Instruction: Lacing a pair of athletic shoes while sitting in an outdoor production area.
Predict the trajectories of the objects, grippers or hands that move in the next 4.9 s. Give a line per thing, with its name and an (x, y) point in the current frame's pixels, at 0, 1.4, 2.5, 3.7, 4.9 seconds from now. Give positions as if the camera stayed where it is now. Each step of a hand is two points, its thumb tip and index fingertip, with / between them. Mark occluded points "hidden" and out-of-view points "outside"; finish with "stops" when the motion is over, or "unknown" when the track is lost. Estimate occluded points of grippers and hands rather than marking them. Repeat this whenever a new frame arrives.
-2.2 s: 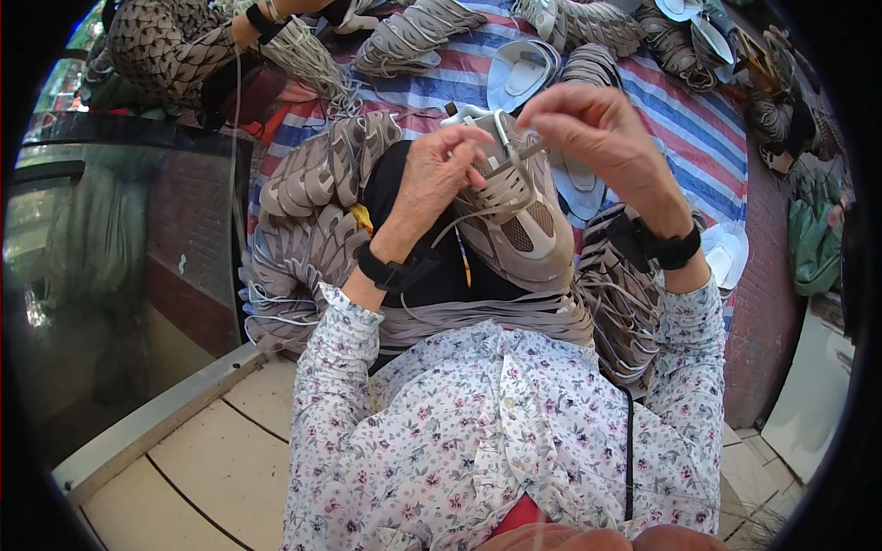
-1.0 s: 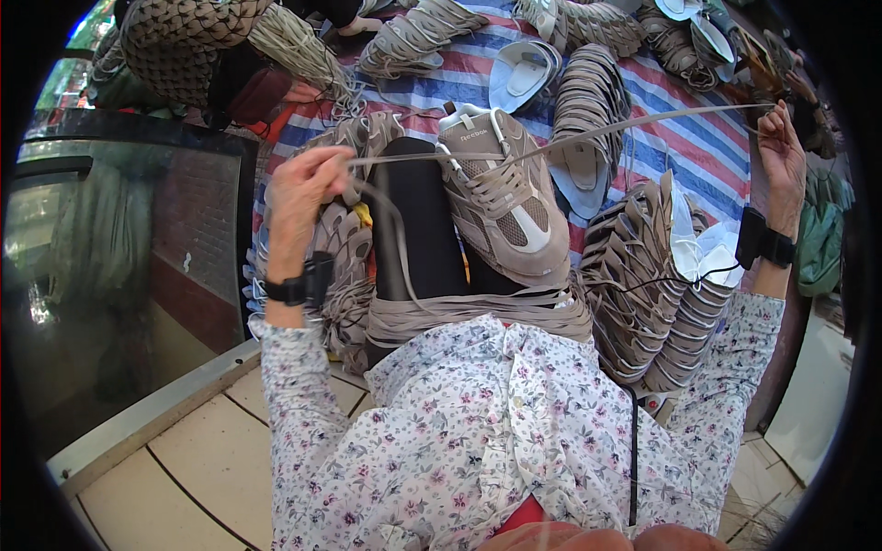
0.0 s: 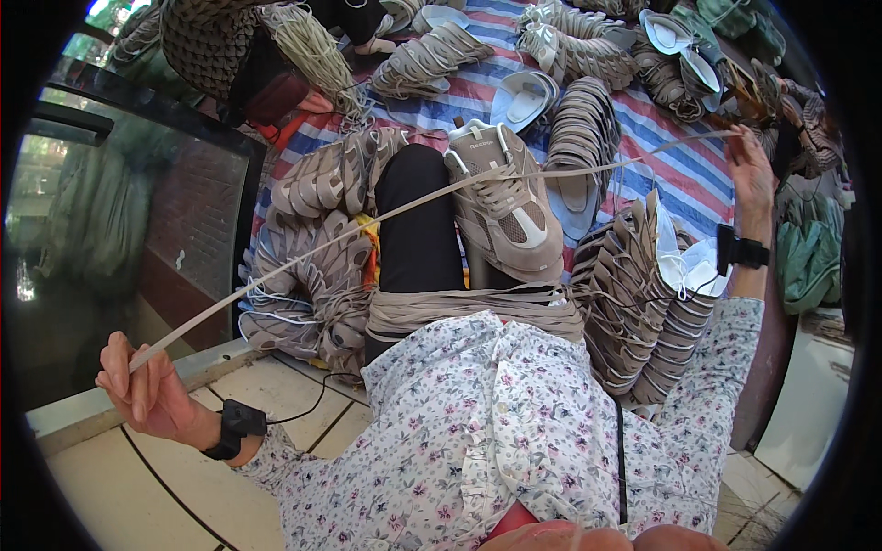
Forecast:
left hand: (97, 377)/(117, 387) (493, 181)/(489, 173) (397, 160)/(408, 162) (225, 297)/(230, 289) (447, 200)/(464, 212)
right hand: (750, 134)/(742, 123) (775, 214)/(771, 199) (561, 166)/(554, 160) (519, 169)/(510, 164) (400, 386)/(394, 373)

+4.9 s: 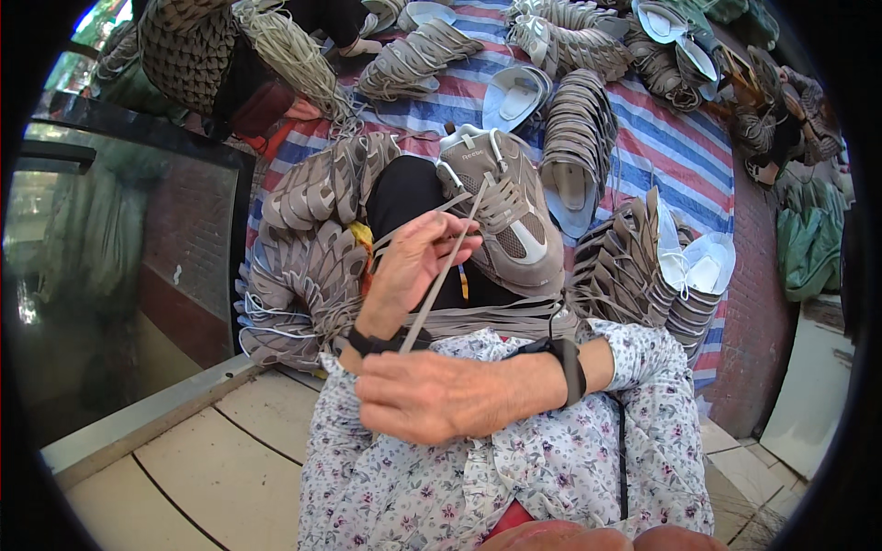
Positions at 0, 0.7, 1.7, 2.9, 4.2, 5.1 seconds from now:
left hand: (436, 213)/(454, 225) (413, 206)/(432, 206) (466, 186)/(457, 186) (470, 181)/(466, 186) (467, 178)/(469, 163) (469, 166)/(476, 155)
right hand: (401, 408)/(393, 398) (450, 326)/(446, 315) (430, 472)/(424, 458) (409, 448)/(408, 437) (412, 422)/(423, 409) (476, 490)/(461, 485)

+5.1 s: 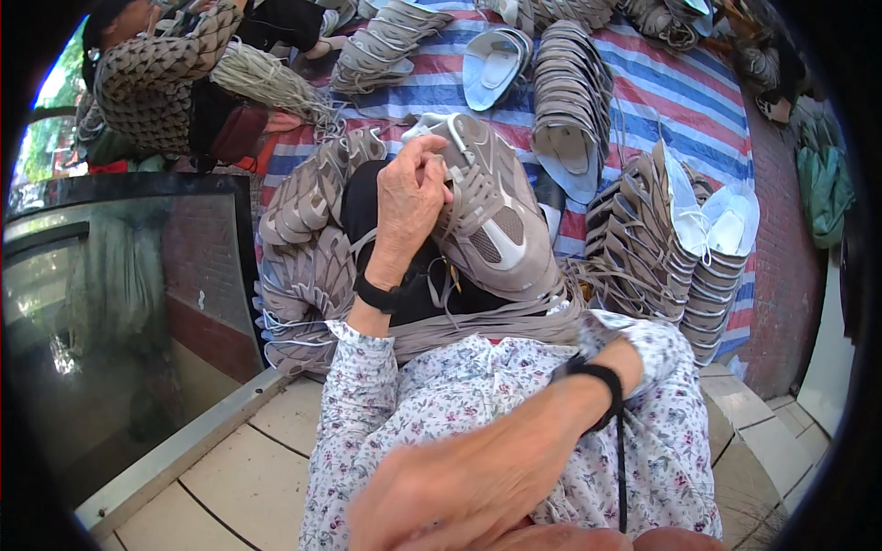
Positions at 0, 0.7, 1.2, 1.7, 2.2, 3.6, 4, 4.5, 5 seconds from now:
left hand: (437, 158)/(444, 145) (459, 186)/(438, 128) (460, 182)/(442, 128) (466, 187)/(457, 115) (465, 192)/(460, 129) (397, 165)/(384, 132) (390, 214)/(383, 194) (448, 223)/(433, 219) (447, 223)/(440, 230)
right hand: (420, 528)/(415, 518) (486, 176)/(481, 167) (485, 169)/(481, 163) (496, 179)/(492, 172) (488, 183)/(485, 174) (575, 112)/(572, 106) (693, 81)/(686, 81) (553, 133)/(544, 122) (490, 168)/(489, 160)

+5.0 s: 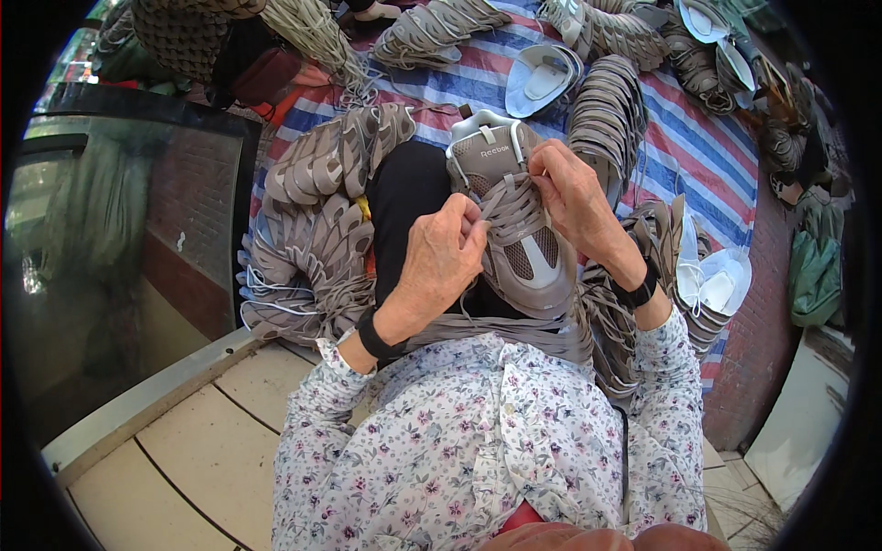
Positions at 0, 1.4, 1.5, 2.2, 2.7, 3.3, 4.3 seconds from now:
flat grey-brown shoelace: (507, 202) (473, 209) (474, 206) (524, 185) (517, 189) (501, 194) (507, 185)
left hand: (484, 222)/(474, 227) (379, 222)/(386, 239) (390, 209)/(397, 226) (498, 182)/(485, 175) (495, 189)/(494, 195) (483, 187)/(492, 168) (243, 200)/(246, 197)
right hand: (537, 179)/(540, 172) (503, 196)/(480, 198) (516, 193)/(490, 196) (801, 232)/(798, 212) (583, 196)/(578, 190) (515, 184)/(509, 169) (589, 139)/(587, 134)

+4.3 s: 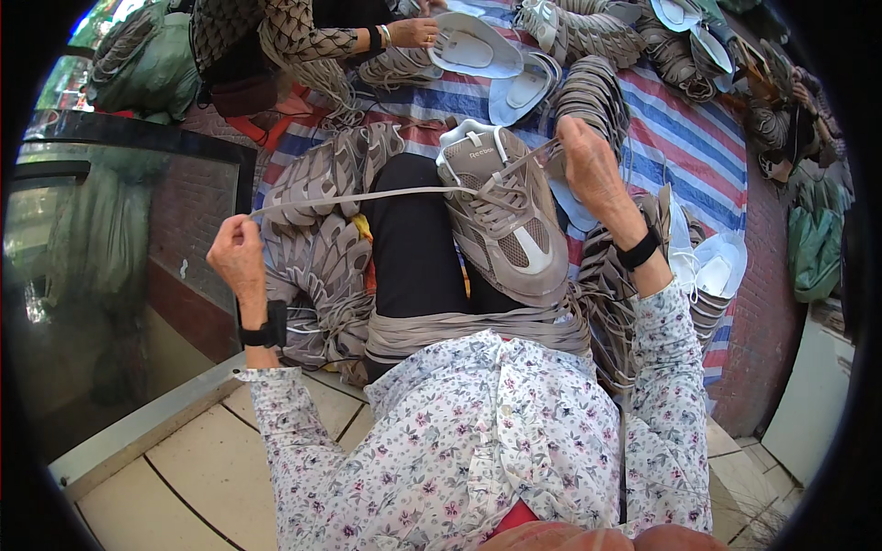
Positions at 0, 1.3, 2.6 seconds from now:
left hand: (244, 221)/(247, 219) (438, 193)/(436, 200) (104, 333)/(106, 323)
right hand: (571, 140)/(569, 135) (590, 120)/(589, 114) (729, 191)/(725, 188)

